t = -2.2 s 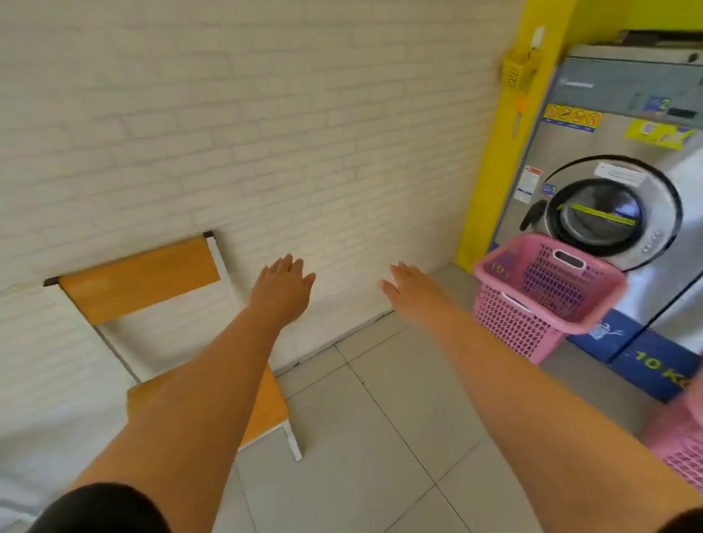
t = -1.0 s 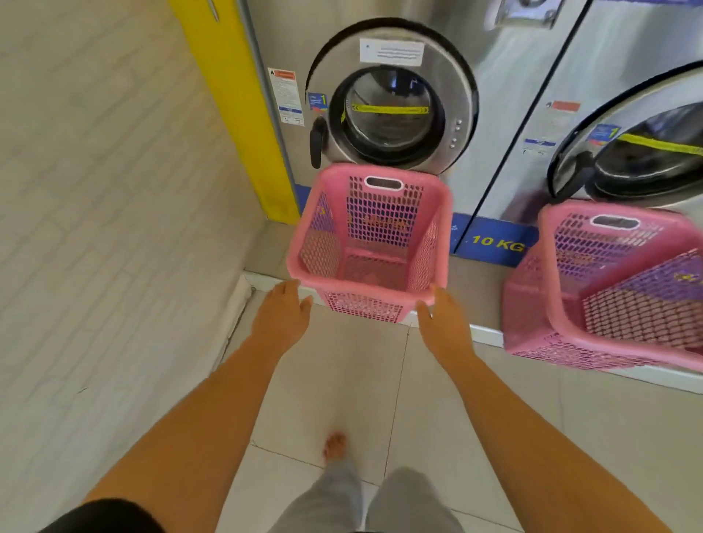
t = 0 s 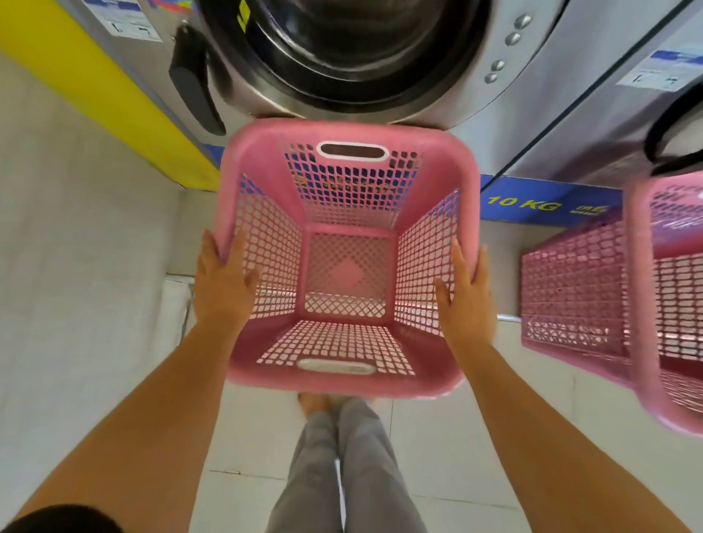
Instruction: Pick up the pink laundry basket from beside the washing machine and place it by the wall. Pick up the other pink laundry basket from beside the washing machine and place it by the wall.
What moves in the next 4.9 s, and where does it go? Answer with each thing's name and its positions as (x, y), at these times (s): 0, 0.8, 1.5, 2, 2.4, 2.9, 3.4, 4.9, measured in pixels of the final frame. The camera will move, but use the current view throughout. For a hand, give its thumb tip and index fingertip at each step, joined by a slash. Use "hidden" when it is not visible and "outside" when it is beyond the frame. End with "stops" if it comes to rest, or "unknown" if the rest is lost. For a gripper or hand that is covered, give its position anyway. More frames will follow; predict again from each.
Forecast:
pink square laundry basket: (347, 259) (329, 280) (246, 390) outside outside outside (191, 518) (166, 504)
left hand: (256, 268)/(241, 230) (204, 301)/(201, 260) outside outside outside outside outside outside
right hand: (441, 281)/(455, 242) (437, 305)/(436, 259) (328, 398)/(291, 353) outside outside outside outside outside

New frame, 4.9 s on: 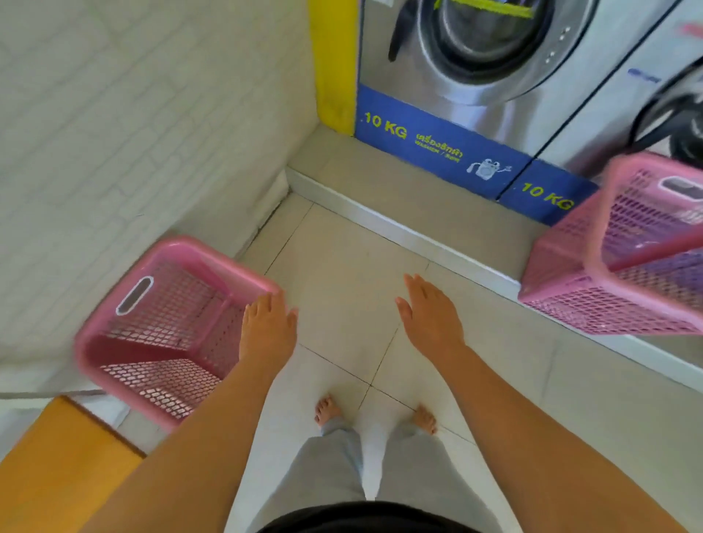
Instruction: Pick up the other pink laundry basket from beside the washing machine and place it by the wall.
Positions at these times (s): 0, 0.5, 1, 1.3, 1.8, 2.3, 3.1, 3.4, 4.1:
pink square laundry basket: (626, 251) (626, 251) (626, 251) (626, 251) (626, 251) (634, 259) (609, 277) (559, 272) (317, 307)
left hand: (289, 314)/(277, 300) (508, 320)/(491, 296) (644, 306)/(625, 279) (664, 268)/(650, 249) (635, 238)/(618, 215) (610, 227)/(614, 203) (572, 263)/(571, 233) (508, 303)/(503, 262) (245, 529)/(183, 505)
right hand: (401, 298)/(410, 275) (616, 365)/(621, 347) outside outside outside outside outside (687, 253)/(678, 220) (464, 232)/(443, 198)

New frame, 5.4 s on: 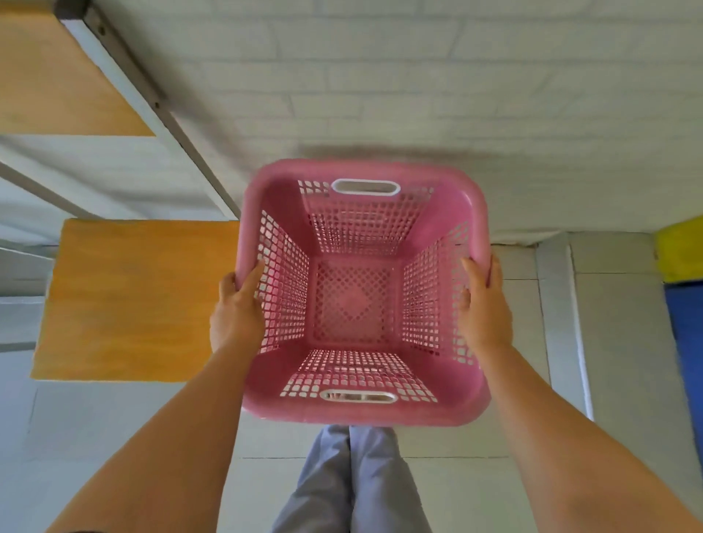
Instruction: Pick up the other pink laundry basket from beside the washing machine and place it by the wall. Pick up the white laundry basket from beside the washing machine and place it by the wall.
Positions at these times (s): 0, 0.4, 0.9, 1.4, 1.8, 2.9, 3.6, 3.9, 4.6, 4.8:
left hand: (252, 301)/(259, 262) (270, 306)/(276, 269) (325, 312)/(313, 285) (361, 371)/(354, 329) outside/(540, 520) outside outside outside outside outside
right hand: (466, 288)/(465, 259) (452, 294)/(447, 256) (454, 318)/(467, 291) (498, 474)/(531, 440) outside outside outside outside outside outside

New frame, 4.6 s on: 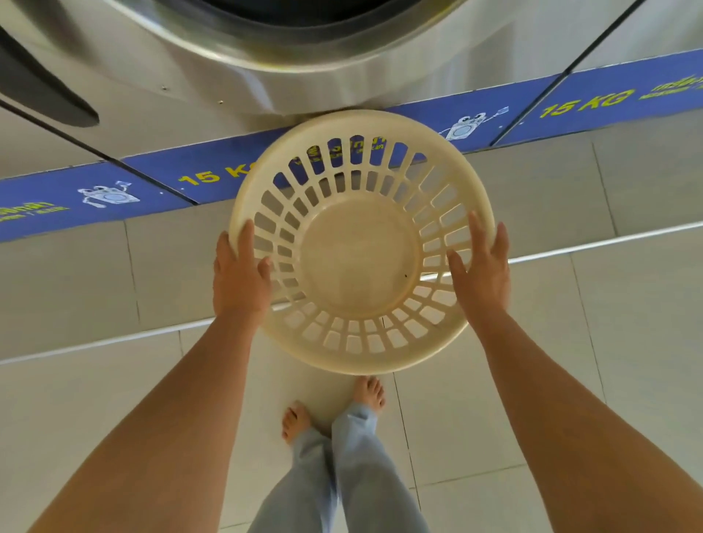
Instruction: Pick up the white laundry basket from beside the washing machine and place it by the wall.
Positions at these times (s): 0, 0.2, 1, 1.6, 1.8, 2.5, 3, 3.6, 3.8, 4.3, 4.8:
white round laundry basket: (360, 244) (360, 243) (249, 361) outside outside outside outside outside outside outside outside
left hand: (264, 257)/(246, 222) (256, 264)/(248, 222) (45, 449)/(14, 383) outside outside outside outside outside outside outside outside
right hand: (453, 249)/(478, 212) (472, 258)/(478, 215) (410, 353)/(406, 287) outside outside outside outside outside outside outside outside

